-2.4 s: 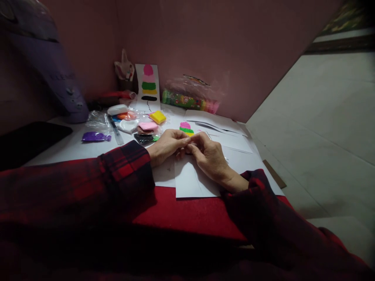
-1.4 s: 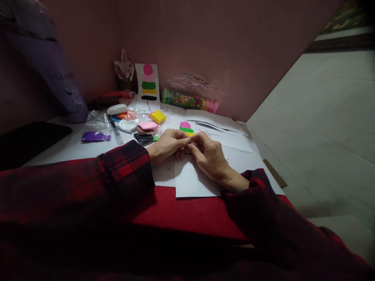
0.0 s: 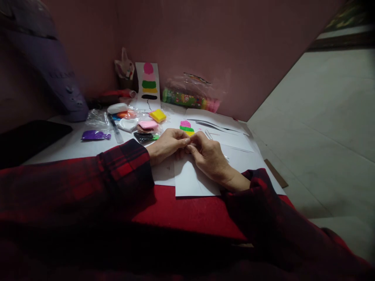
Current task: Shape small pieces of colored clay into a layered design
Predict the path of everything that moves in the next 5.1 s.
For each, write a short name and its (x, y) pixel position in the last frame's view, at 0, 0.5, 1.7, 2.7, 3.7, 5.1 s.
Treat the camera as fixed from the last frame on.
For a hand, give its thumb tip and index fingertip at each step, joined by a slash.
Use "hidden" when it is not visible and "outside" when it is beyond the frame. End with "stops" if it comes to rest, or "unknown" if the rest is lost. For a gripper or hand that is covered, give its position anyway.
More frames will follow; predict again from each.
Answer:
left hand: (192, 140)/(191, 146) (193, 141)/(191, 146) (193, 139)/(190, 144) (199, 136)/(192, 142) stops
right hand: (189, 146)/(190, 146) (190, 146)/(191, 146) (189, 143)/(190, 144) (196, 135)/(195, 136) (187, 143)/(190, 138) (192, 141)/(189, 140)

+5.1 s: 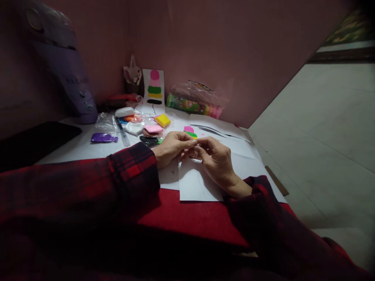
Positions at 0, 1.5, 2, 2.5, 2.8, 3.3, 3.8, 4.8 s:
left hand: (202, 141)/(195, 147) (195, 144)/(192, 147) (194, 146)/(193, 148) (195, 145)/(192, 148) (193, 141)/(191, 144) (200, 145)/(198, 146) (195, 142)/(193, 144) (197, 142)/(196, 147)
right hand: (196, 146)/(194, 144) (191, 152)/(189, 152) (191, 155)/(191, 156) (190, 154)/(192, 156) (196, 145)/(198, 149) (197, 143)/(197, 145) (195, 145)/(195, 146) (193, 145)/(195, 144)

